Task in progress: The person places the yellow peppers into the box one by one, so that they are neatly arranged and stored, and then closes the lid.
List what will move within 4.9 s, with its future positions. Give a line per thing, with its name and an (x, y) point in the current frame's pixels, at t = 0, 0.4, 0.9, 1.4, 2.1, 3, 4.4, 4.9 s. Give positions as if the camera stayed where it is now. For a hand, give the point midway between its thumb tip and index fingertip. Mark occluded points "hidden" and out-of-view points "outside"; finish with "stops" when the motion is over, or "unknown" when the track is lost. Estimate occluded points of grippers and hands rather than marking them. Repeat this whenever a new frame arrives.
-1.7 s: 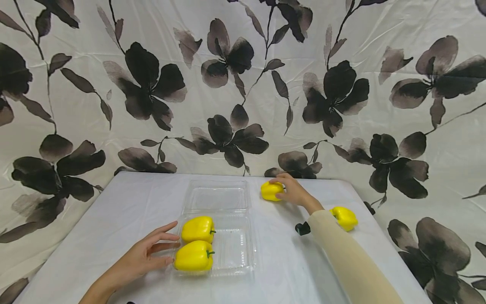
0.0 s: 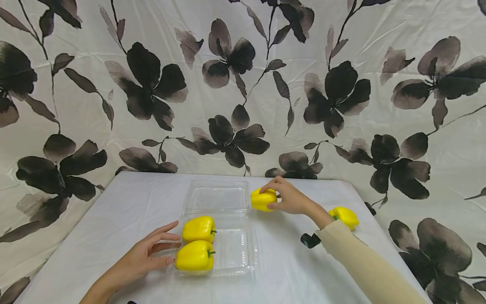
yellow bell pepper: (264, 200) (260, 203) (253, 208) (243, 216) (234, 226) (233, 228) stops
right hand: (257, 199) (254, 203) (246, 208) (236, 217) (228, 225) (226, 227) stops

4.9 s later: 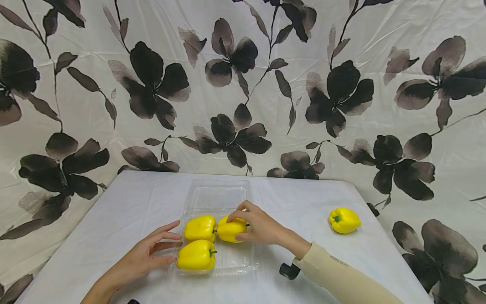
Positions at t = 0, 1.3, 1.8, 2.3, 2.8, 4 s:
right hand: (225, 229) (226, 231) (226, 231) (227, 232) (226, 231) (251, 223)

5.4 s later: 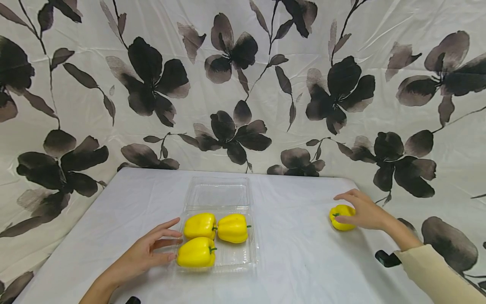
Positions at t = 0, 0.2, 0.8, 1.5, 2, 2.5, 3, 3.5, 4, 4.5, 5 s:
yellow bell pepper: (344, 218) (344, 218) (342, 218) (340, 219) (339, 218) (339, 217) (338, 216) (336, 215) (335, 215) (333, 214) (326, 213)
right hand: (325, 209) (328, 209) (330, 213) (325, 215) (324, 215) (323, 212) (323, 213) (324, 214) (325, 213) (321, 213) (314, 212)

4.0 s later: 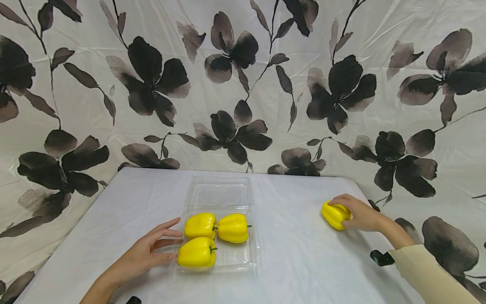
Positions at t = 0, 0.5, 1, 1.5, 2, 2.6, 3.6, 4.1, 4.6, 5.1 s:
yellow bell pepper: (336, 215) (334, 214) (326, 213) (306, 212) (288, 214) (269, 217) (247, 233) (239, 239) (236, 247) (235, 249)
right hand: (326, 212) (322, 213) (315, 212) (297, 212) (280, 214) (261, 217) (239, 232) (232, 239) (229, 246) (228, 249)

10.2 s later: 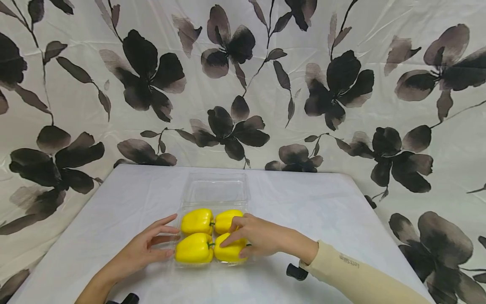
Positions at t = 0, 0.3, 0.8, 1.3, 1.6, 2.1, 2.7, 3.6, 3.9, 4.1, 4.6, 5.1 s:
right hand: (224, 250) (225, 250) (225, 251) (227, 246) (230, 234) (232, 209) (234, 191) (239, 180) (240, 180) (240, 181) (241, 183) (239, 185)

